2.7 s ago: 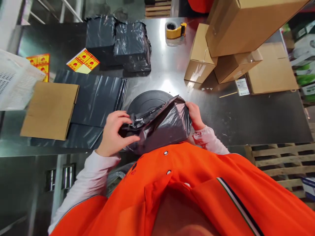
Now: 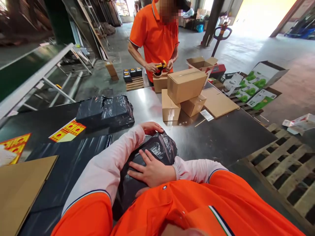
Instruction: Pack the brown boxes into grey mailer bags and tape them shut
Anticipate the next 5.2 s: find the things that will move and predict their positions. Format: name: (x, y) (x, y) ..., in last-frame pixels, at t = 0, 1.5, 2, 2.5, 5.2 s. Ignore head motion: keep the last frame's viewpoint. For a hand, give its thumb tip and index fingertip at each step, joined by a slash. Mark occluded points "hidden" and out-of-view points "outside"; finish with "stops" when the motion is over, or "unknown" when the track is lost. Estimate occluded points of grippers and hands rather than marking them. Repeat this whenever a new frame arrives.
box in grey mailer bag: (145, 167) (149, 162) (150, 162) (145, 165) (150, 166)
left hand: (164, 133)/(162, 132) (147, 120)/(145, 125) unknown
right hand: (136, 188)/(126, 173) (139, 195)/(129, 172) (146, 189)/(136, 168) (146, 187)/(137, 164) unknown

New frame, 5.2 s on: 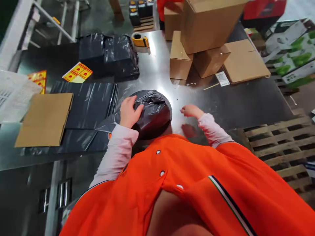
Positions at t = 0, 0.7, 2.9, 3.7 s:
box in grey mailer bag: (148, 115) (141, 118) (143, 117) hidden
orange tape dispenser: (110, 136) (110, 136) (132, 87) (152, 102)
left hand: (141, 107)/(137, 99) (104, 123)/(106, 124) (132, 106)/(133, 79) (155, 104)/(157, 98)

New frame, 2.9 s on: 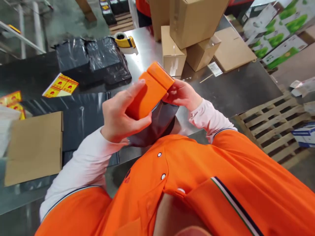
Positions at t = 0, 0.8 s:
orange tape dispenser: (149, 92) (157, 104)
left hand: (148, 112)/(146, 83) (162, 106)/(161, 98)

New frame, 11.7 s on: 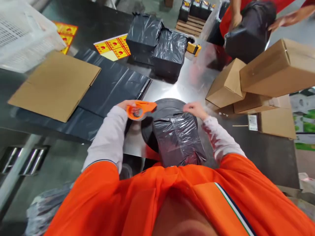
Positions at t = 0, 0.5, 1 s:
box in grey mailer bag: (178, 139) (182, 137) (159, 121)
orange tape dispenser: (140, 109) (149, 128) (107, 187)
left hand: (140, 104)/(147, 103) (147, 127)/(155, 122) (102, 188)/(112, 168)
right hand: (178, 112)/(182, 115) (201, 146)/(186, 148) (143, 137)/(154, 108)

